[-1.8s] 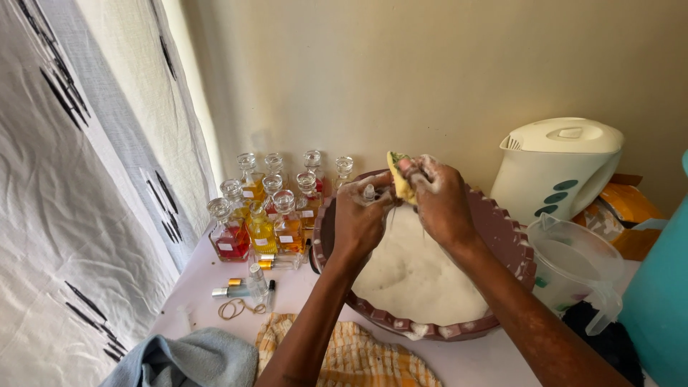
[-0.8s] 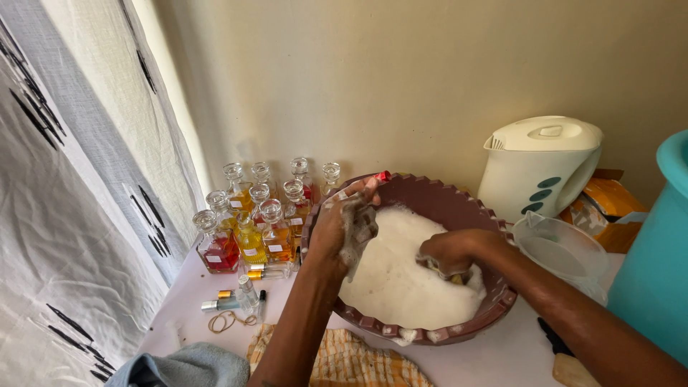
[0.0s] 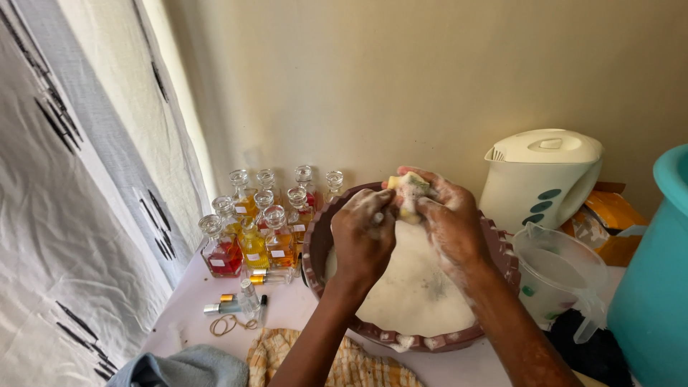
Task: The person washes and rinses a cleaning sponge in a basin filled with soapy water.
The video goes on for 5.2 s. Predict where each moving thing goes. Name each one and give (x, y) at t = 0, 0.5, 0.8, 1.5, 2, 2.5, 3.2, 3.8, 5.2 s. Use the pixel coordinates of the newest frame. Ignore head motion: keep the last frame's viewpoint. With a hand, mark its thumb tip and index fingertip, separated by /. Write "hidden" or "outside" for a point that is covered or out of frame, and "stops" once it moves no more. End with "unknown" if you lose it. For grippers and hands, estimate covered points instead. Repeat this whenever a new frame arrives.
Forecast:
yellow and green sponge: (407, 193) (396, 196) (397, 182) (392, 198) (394, 198) (394, 200) (432, 295) (421, 250) (419, 221)
small clear glass vial: (377, 217) (359, 200) (372, 205) (366, 203) (366, 203) (366, 200) (352, 197) hidden hidden
left hand: (398, 200)/(399, 195) (378, 201)/(383, 190) (388, 195)/(395, 189) (382, 196)/(387, 192) (385, 196)/(388, 194) (385, 198)/(403, 192) (392, 188)/(392, 183) (376, 181)/(378, 182) (397, 205)/(413, 210)
right hand: (411, 200)/(401, 166) (382, 208)/(388, 212) (389, 191)/(384, 175) (387, 186)/(386, 192) (394, 192)/(392, 189) (398, 180)/(388, 179) (439, 305)/(426, 283) (425, 254)/(410, 242) (430, 202)/(421, 197)

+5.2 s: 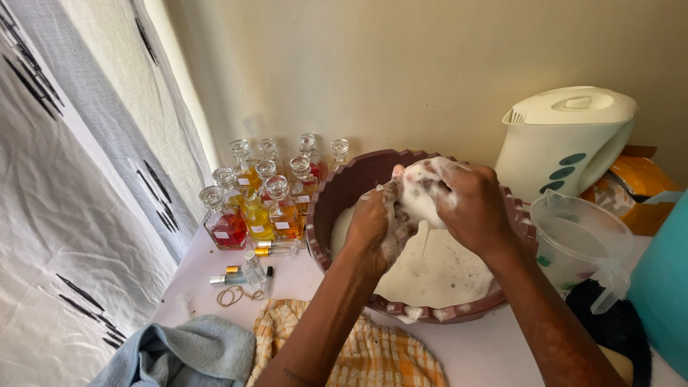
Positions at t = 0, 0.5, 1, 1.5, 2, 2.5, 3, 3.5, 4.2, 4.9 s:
yellow and green sponge: (421, 198) (416, 197) (423, 188) (446, 206) (404, 184) (392, 183) (389, 192) (389, 194) stops
small red cap: hidden hidden (406, 170) (430, 156) (453, 145) hidden hidden hidden hidden (549, 225)
small clear glass vial: hidden hidden hidden (387, 189) (354, 175) stops
left hand: (399, 181)/(415, 186) (406, 183)/(423, 185) (386, 171)/(399, 180) (437, 187)/(422, 158) (399, 173)/(388, 158) (386, 180)/(385, 169) (382, 184)/(382, 174) (381, 186)/(382, 175) (384, 187)/(383, 176) (378, 186)/(385, 182)
right hand: (433, 178)/(423, 172) (417, 173)/(413, 168) (404, 180)/(404, 166) (424, 161)/(424, 151) (460, 143)/(454, 137) (424, 218)/(419, 202) (438, 234)/(428, 225) (441, 247)/(429, 249) (449, 228)/(444, 225) (558, 166)/(571, 159)

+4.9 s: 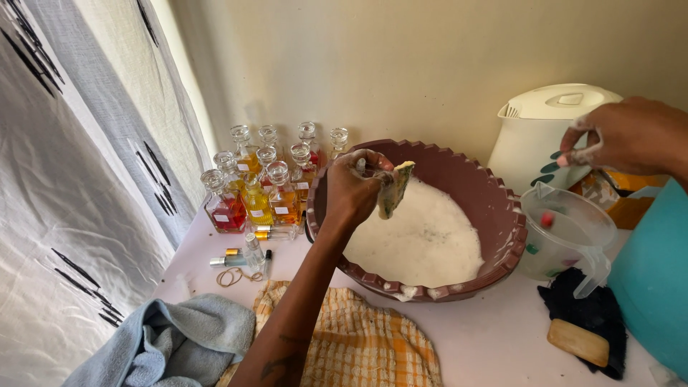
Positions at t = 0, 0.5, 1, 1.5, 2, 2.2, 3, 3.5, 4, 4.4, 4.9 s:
yellow and green sponge: (394, 189) (410, 205) (437, 248) (401, 163) (394, 177) (400, 181) (427, 190) (429, 177) (437, 182) (431, 171) (426, 176)
small clear glass vial: (360, 166) (366, 166) (383, 176) hidden hidden hidden (406, 195) hidden hidden hidden hidden
left hand: (382, 176)/(389, 172) (407, 184)/(407, 168) (396, 184)/(394, 164) (378, 162)/(395, 174) (381, 150)/(383, 190) (378, 144)/(378, 187) (404, 171)/(389, 206) (408, 173)/(411, 177) (404, 185)/(415, 177) (417, 168)/(421, 170) (411, 170)/(415, 164)
right hand: (558, 163)/(571, 157) (407, 209)/(408, 164) (431, 241)/(416, 227) (397, 175)/(399, 160) (401, 179)/(400, 170) (401, 172)/(410, 173) (436, 175)/(434, 176) (427, 179)/(430, 161) (436, 162)/(429, 164) (425, 172)/(426, 156) (432, 155)/(414, 172)

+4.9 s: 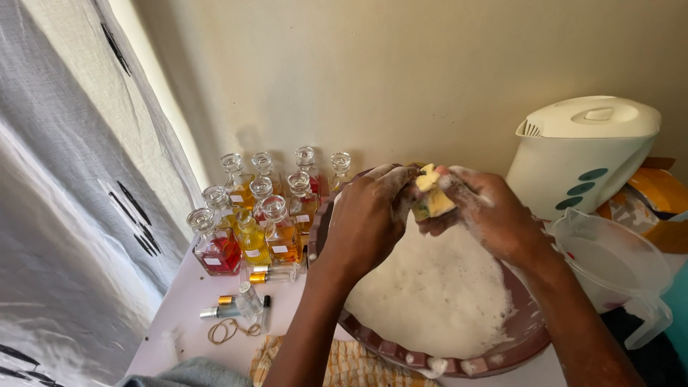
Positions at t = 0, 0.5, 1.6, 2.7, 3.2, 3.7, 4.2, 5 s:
yellow and green sponge: (432, 193) (434, 185) (429, 195) (427, 186) (429, 189) (459, 211) (464, 285) (422, 177)
small clear glass vial: hidden hidden hidden hidden hidden (382, 177) (390, 199) (400, 172)
left hand: (416, 189)/(420, 182) (419, 195)/(431, 202) (402, 191)/(402, 193) (414, 180)/(404, 190) (403, 186)/(406, 181) (372, 186)/(371, 181) (391, 209)/(355, 212) (398, 176)/(406, 169)
right hand: (437, 172)/(419, 189) (443, 182)/(441, 181) (434, 183)/(425, 190) (437, 171)/(433, 171) (427, 165)/(430, 192) (462, 213)/(458, 212) (457, 281)/(459, 287) (426, 171)/(425, 166)

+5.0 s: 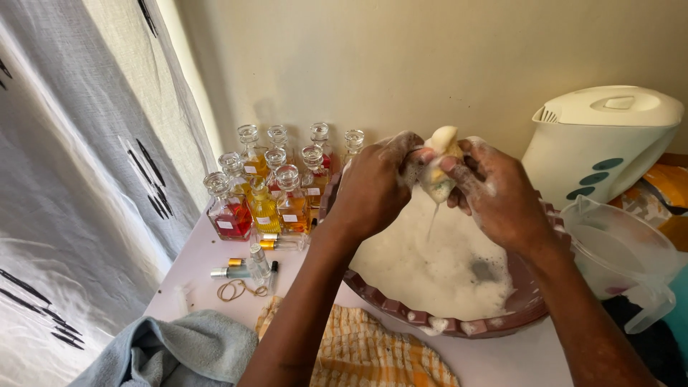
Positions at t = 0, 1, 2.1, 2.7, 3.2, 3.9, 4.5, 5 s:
yellow and green sponge: (441, 163) (452, 167) (449, 176) (441, 175) (461, 214) (431, 213) (432, 163) (427, 172)
left hand: (417, 160)/(425, 154) (429, 168)/(436, 153) (422, 172)/(423, 167) (424, 170)/(423, 162) (410, 171)/(408, 171) (414, 162)/(401, 178) (407, 156)/(410, 188) (400, 150)/(400, 190)
right hand: (447, 156)/(444, 153) (448, 142)/(454, 185) (450, 143)/(455, 185) (444, 151)/(441, 184) (479, 222)/(468, 218) (446, 209)/(438, 209) (437, 175)/(434, 155) (437, 160)/(432, 191)

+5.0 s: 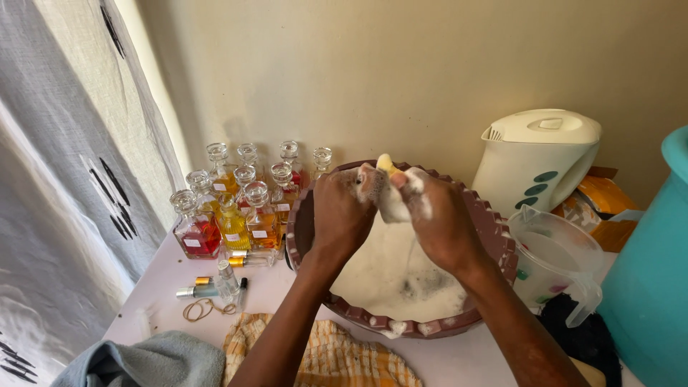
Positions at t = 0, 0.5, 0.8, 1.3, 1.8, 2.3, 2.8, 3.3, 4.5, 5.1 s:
yellow and green sponge: (391, 188) (382, 190) (389, 202) (385, 199) (390, 202) (386, 205) (386, 204) (403, 191) (396, 169) (410, 179)
left hand: (366, 169)/(367, 206) (363, 167)/(368, 198) (365, 165)/(357, 211) (364, 186)/(357, 208) (369, 175)/(359, 213) (362, 173)/(357, 214) (362, 194)/(362, 211) (365, 169)/(362, 214) (402, 180)/(383, 172) (394, 187)/(387, 174)
right hand: (399, 177)/(397, 206) (396, 184)/(394, 175) (395, 190)/(386, 197) (395, 185)/(398, 194) (399, 183)/(397, 205) (397, 199)/(396, 205) (396, 201)/(399, 196) (409, 180)/(402, 190) (405, 178)/(393, 176) (411, 177)/(405, 179)

